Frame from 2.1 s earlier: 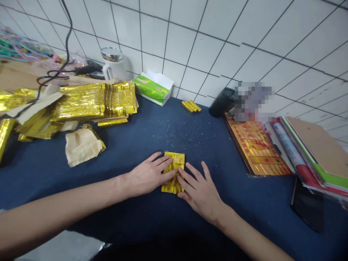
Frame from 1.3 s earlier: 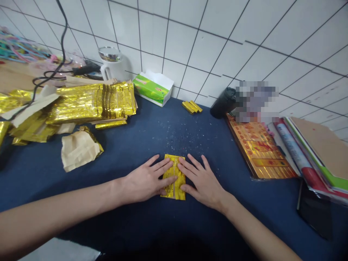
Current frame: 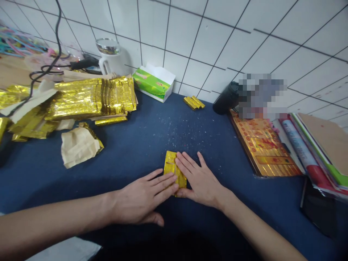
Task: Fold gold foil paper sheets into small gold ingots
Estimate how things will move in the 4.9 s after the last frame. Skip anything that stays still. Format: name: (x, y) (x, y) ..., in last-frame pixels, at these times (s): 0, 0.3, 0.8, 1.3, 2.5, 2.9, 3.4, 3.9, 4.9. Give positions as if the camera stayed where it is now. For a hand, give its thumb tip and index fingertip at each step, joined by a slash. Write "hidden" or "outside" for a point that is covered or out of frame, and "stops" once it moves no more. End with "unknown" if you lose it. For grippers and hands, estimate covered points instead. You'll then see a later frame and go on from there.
folded gold foil paper sheet: (175, 173) (174, 175) (175, 175) (176, 175) (178, 169) (179, 164) stops
left hand: (164, 220)/(179, 183) (164, 185)/(172, 166) (160, 184)/(167, 174) (158, 186)/(167, 175) (166, 178)/(169, 180) (168, 173)/(166, 176) (167, 170)/(165, 173) (165, 171)/(162, 174) (166, 169)/(162, 170)
right hand: (176, 193)/(175, 160) (177, 193)/(175, 160) (185, 185)/(182, 168) (192, 184)/(181, 180) (186, 182)/(183, 181) (186, 179)/(187, 183) (185, 176)/(192, 183) (186, 170)/(190, 181) (186, 170)/(190, 179)

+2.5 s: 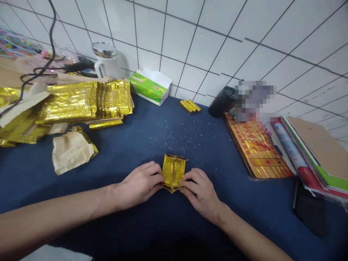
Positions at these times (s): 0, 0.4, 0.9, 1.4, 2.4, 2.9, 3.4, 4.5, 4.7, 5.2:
folded gold foil paper sheet: (174, 173) (175, 168) (175, 166) (175, 165) (175, 165) (176, 165) (175, 165) (179, 176) (176, 176) (174, 177)
left hand: (162, 183)/(165, 185) (164, 177)/(162, 181) (163, 174)/(161, 177) (161, 175)/(158, 178) (162, 173)/(158, 174) (163, 177)/(164, 177) (164, 205)/(166, 179) (171, 186)/(166, 168) (172, 186)/(166, 169) (172, 188)/(168, 172)
right hand: (182, 187)/(179, 186) (182, 183)/(183, 187) (181, 180)/(188, 187) (182, 174)/(186, 185) (182, 174)/(186, 183) (184, 177)/(182, 177) (176, 211)/(174, 183) (209, 195)/(200, 179) (191, 189)/(184, 171) (178, 207)/(176, 175)

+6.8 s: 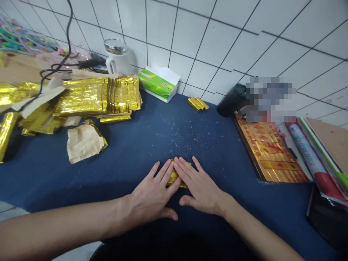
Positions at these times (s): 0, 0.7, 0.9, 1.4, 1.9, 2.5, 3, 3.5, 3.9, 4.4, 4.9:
left hand: (178, 220)/(182, 175) (179, 238)/(184, 185) (179, 240)/(184, 186) (181, 236)/(182, 186) (180, 235)/(182, 186) unknown
right hand: (176, 208)/(173, 165) (175, 209)/(174, 164) (177, 206)/(176, 162) (171, 155)/(175, 159) (172, 154)/(173, 158) (169, 160)/(176, 163) (169, 158)/(171, 161) (173, 178)/(166, 164) (173, 206)/(166, 165) (173, 211)/(167, 165) unknown

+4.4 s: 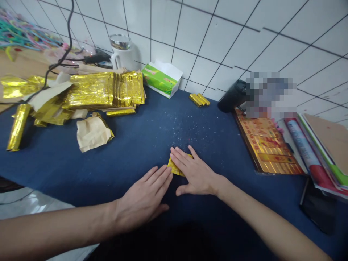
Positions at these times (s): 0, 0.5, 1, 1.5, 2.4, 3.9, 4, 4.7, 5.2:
folded gold foil paper sheet: (179, 165) (179, 164) (181, 163) (180, 164) (181, 164) (184, 148) stops
left hand: (170, 208)/(174, 179) (176, 210)/(179, 174) (179, 212)/(181, 174) (178, 214)/(181, 175) (179, 213)/(182, 175) (190, 194)/(188, 159) (190, 194)/(189, 159) (189, 196)/(189, 159) (190, 196)/(192, 158)

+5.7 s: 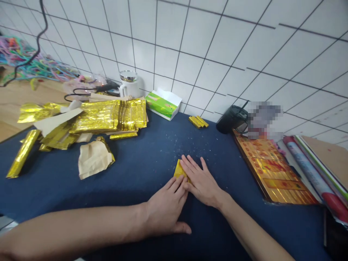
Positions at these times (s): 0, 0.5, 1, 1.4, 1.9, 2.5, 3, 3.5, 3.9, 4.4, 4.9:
left hand: (194, 235)/(191, 186) (180, 201)/(183, 172) (174, 225)/(183, 180) (190, 228)/(189, 182) (189, 229)/(190, 184) (188, 232)/(189, 184) (188, 232)/(190, 183) (185, 232)/(189, 186) (184, 232)/(195, 193) (185, 230)/(190, 185) (185, 230)/(191, 188)

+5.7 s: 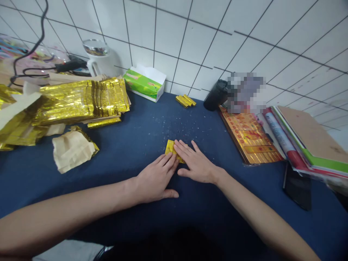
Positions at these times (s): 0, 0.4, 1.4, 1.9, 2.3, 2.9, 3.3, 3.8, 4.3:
left hand: (180, 197)/(179, 162) (178, 196)/(182, 160) (163, 191)/(171, 162) (177, 193)/(180, 161) (178, 192)/(179, 162) (180, 193)/(179, 161) (178, 193)/(178, 164) (177, 193)/(179, 161) (177, 191)/(179, 161)

